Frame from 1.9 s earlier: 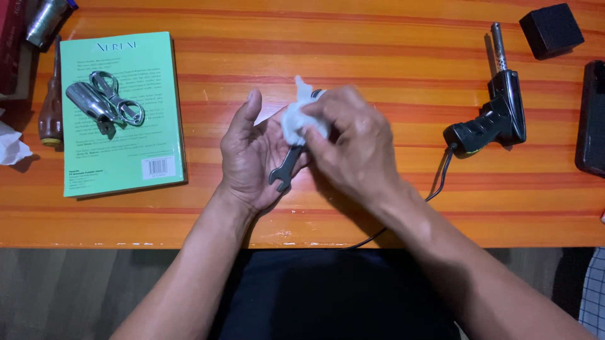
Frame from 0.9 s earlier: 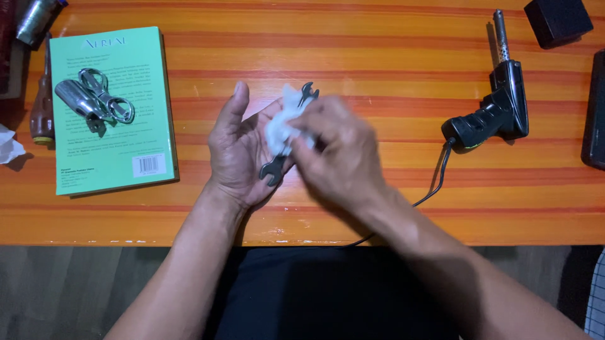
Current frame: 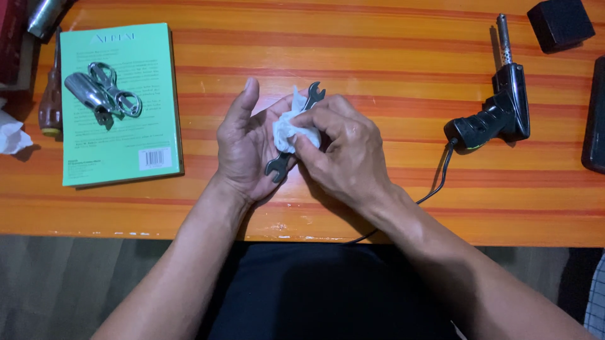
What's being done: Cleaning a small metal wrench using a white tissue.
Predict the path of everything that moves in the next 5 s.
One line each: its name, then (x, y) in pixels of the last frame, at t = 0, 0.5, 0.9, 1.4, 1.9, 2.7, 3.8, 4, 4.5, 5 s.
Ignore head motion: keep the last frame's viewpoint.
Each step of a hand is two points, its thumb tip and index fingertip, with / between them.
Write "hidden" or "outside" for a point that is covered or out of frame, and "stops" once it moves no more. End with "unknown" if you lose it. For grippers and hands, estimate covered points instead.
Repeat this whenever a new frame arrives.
white cleaning tissue: (292, 127) (285, 132) (301, 111) (284, 121) (275, 142) (303, 104) (283, 129) (302, 98) (280, 138) (283, 138)
left hand: (250, 82)/(319, 94) (246, 84)/(316, 92) (252, 77)/(320, 90) (249, 81)/(305, 96) (249, 82)/(319, 91) (252, 83)/(322, 95) (246, 81)/(315, 93) stops
right hand: (297, 137)/(296, 125) (294, 141)/(290, 131) (311, 121)/(306, 108) (294, 132)/(287, 119) (286, 156)/(277, 145) (311, 114)/(308, 102) (295, 142)/(291, 128) (309, 106)/(311, 97) (290, 149)/(288, 139) (294, 147)/(292, 140)

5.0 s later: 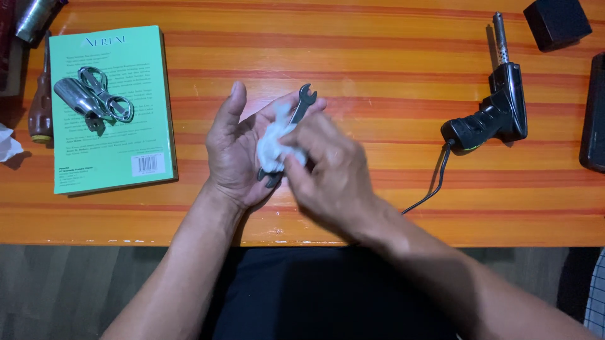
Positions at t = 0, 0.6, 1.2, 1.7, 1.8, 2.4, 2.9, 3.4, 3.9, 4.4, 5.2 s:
white cleaning tissue: (276, 144) (293, 104) (293, 104) (273, 148) (273, 143) (293, 112) (284, 116) (291, 112) (280, 132) (290, 93) (283, 108)
left hand: (236, 90)/(310, 94) (234, 87)/(307, 97) (234, 84)/(311, 93) (235, 88)/(311, 96) (235, 85)/(310, 98) (239, 86)/(306, 98) (239, 82)/(311, 91) (244, 86)/(310, 95) (240, 86)/(309, 93) (237, 83)/(303, 94) (285, 121)/(294, 102)
right hand: (287, 153)/(285, 146) (300, 111)/(301, 104) (300, 111)/(303, 104) (281, 160)/(278, 151) (285, 152)/(280, 143) (302, 122)/(303, 113) (294, 124)/(293, 119) (300, 119)/(300, 114) (290, 143)/(285, 133) (298, 102)/(299, 93) (288, 127)/(295, 86)

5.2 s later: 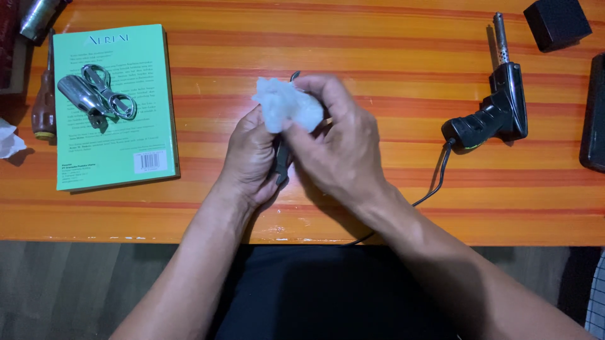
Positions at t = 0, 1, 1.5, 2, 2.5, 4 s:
small metal wrench: (284, 137) (282, 130) (276, 136) stops
white cleaning tissue: (286, 106) (313, 93) (272, 109) (265, 105) (269, 134) (260, 165)
left hand: (288, 119)/(296, 100) (280, 105)/(296, 100) (265, 110)/(297, 89) (223, 84)/(290, 79) (207, 86)/(282, 81) (204, 93)/(286, 75)
right hand: (291, 125)/(298, 84) (317, 106)/(310, 86) (277, 125)/(280, 119) (274, 123)/(275, 113) (273, 149)/(281, 150) (274, 178)/(268, 170)

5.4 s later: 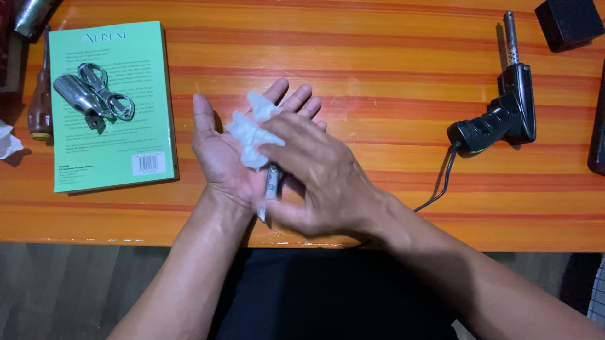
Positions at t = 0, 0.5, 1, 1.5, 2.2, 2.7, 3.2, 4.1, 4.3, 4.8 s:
small metal wrench: (271, 172) (278, 148) (283, 133) (287, 134) (290, 133) (288, 134) (289, 132) (289, 131) (286, 136) (288, 136)
white cleaning tissue: (252, 132) (256, 141) (254, 169) (278, 89) (295, 78) (260, 167) (288, 87) (290, 86) (284, 91) (267, 131)
left hand: (196, 97)/(284, 82) (201, 90)/(289, 84) (200, 88)/(295, 80) (202, 86)/(299, 87) (218, 80)/(307, 84) (212, 83)/(305, 84) (218, 84)/(296, 83) (217, 82)/(301, 81) (215, 82)/(301, 84) (214, 85)/(294, 87)
right hand: (265, 199)/(260, 148) (265, 205)/(262, 154) (289, 191)/(266, 177) (297, 123)/(286, 84) (316, 98)/(307, 88) (272, 187)/(262, 176) (298, 101)/(293, 89) (303, 96)/(302, 83) (294, 115)/(290, 106) (285, 148)/(280, 141)

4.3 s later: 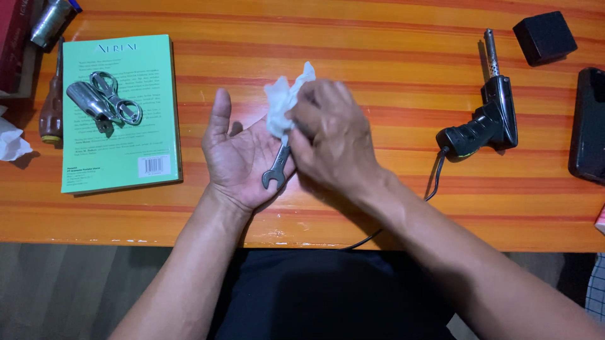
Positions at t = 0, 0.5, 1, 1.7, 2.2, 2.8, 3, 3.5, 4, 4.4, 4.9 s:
small metal wrench: (287, 142) (289, 142) (290, 140) (290, 148) (304, 160) (304, 138) (306, 137) (303, 136) (293, 133) (299, 137) (298, 139)
white cleaning tissue: (285, 101) (270, 137) (260, 162) (288, 101) (323, 102) (323, 102) (330, 104) (318, 93) (262, 163) (313, 101) (268, 155)
left hand: (223, 92)/(301, 94) (221, 95)/(295, 97) (218, 95)/(304, 98) (269, 110)/(299, 113) (314, 135)/(316, 141) (283, 107)/(321, 118) (278, 103)/(324, 118) (263, 102)/(324, 112) (230, 98)/(310, 102) (244, 98)/(309, 108) (245, 99)/(317, 103)
right hand: (295, 122)/(291, 114) (286, 153)/(281, 146) (276, 193)/(266, 184) (307, 109)/(291, 95) (334, 105)/(326, 81) (339, 110)/(324, 77) (340, 109)/(335, 95) (334, 104)/(321, 83) (276, 181)/(269, 169) (327, 99)/(319, 82) (295, 169)/(271, 153)

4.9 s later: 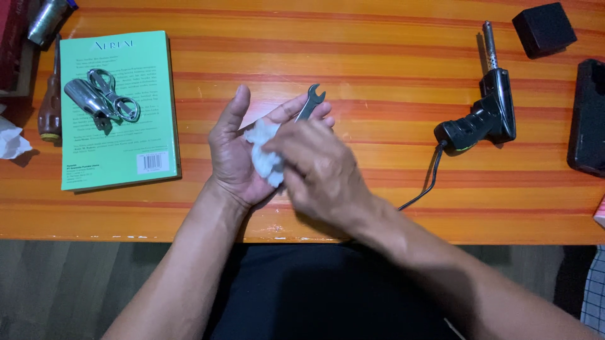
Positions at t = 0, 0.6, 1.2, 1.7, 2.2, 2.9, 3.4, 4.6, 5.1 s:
white cleaning tissue: (265, 150) (263, 160) (295, 115) (292, 109) (282, 124) (291, 103) (269, 146) (272, 143) (295, 99)
left hand: (240, 94)/(313, 98) (236, 86)/(313, 92) (247, 90)/(313, 101) (242, 89)/(311, 106) (238, 92)/(305, 101) (235, 90)/(306, 85) (225, 90)/(307, 91) (230, 95)/(308, 91) (237, 95)/(302, 97)
right hand: (291, 164)/(267, 148) (276, 174)/(266, 157) (303, 127)/(303, 111) (299, 121)/(303, 104) (293, 138)/(291, 123) (299, 117)/(301, 106) (285, 154)/(282, 149) (283, 152)/(286, 142) (303, 112)/(306, 102)

